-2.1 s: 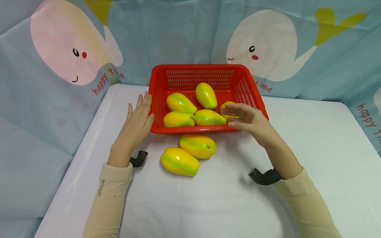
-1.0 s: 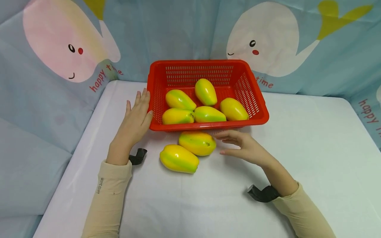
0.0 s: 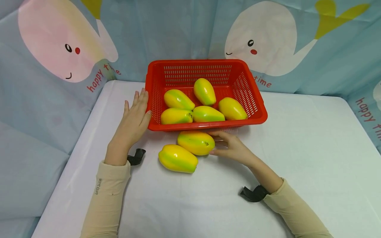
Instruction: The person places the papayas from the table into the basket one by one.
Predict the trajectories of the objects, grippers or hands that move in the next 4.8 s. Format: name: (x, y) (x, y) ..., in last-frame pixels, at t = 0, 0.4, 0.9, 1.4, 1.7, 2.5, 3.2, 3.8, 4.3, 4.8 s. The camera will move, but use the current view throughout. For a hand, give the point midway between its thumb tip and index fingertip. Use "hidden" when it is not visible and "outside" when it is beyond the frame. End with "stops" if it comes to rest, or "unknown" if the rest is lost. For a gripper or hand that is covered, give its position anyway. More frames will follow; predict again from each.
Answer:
yellow-green papaya: (196, 143) (196, 143) (195, 142) (201, 142) (210, 144) (212, 144) (213, 147) (213, 147) (215, 142) (219, 135)
right hand: (205, 144) (202, 143) (197, 141) (202, 141) (212, 144) (211, 144) (212, 147) (213, 148) (216, 143) (222, 137)

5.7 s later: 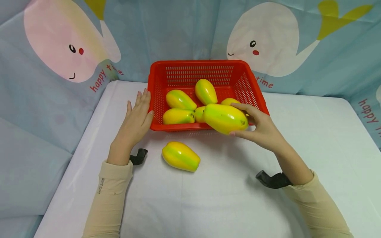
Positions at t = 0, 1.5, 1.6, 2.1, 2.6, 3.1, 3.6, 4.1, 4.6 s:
yellow-green papaya: (226, 119) (232, 84) (232, 83) (229, 82) (225, 83) (221, 86) (221, 86) (221, 88) (223, 90)
right hand: (229, 120) (234, 81) (234, 80) (230, 78) (226, 79) (220, 82) (222, 83) (223, 83) (227, 78)

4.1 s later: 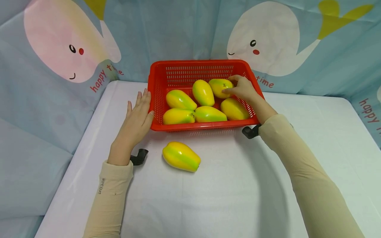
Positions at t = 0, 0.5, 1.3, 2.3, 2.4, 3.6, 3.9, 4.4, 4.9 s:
yellow-green papaya: (182, 157) (182, 157) (182, 157) (182, 157) (182, 157) (182, 157) (182, 157) (182, 152) (184, 148)
right hand: (223, 83) (227, 78) (227, 84) (225, 106) (223, 109) (189, 150) (185, 155) (184, 154) (185, 150)

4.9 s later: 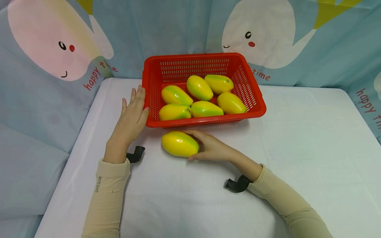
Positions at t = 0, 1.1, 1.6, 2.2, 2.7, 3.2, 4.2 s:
yellow-green papaya: (180, 144) (181, 144) (181, 143) (181, 143) (181, 145) (180, 146) (183, 122)
right hand: (181, 146) (182, 146) (182, 145) (182, 145) (182, 145) (182, 147) (188, 124)

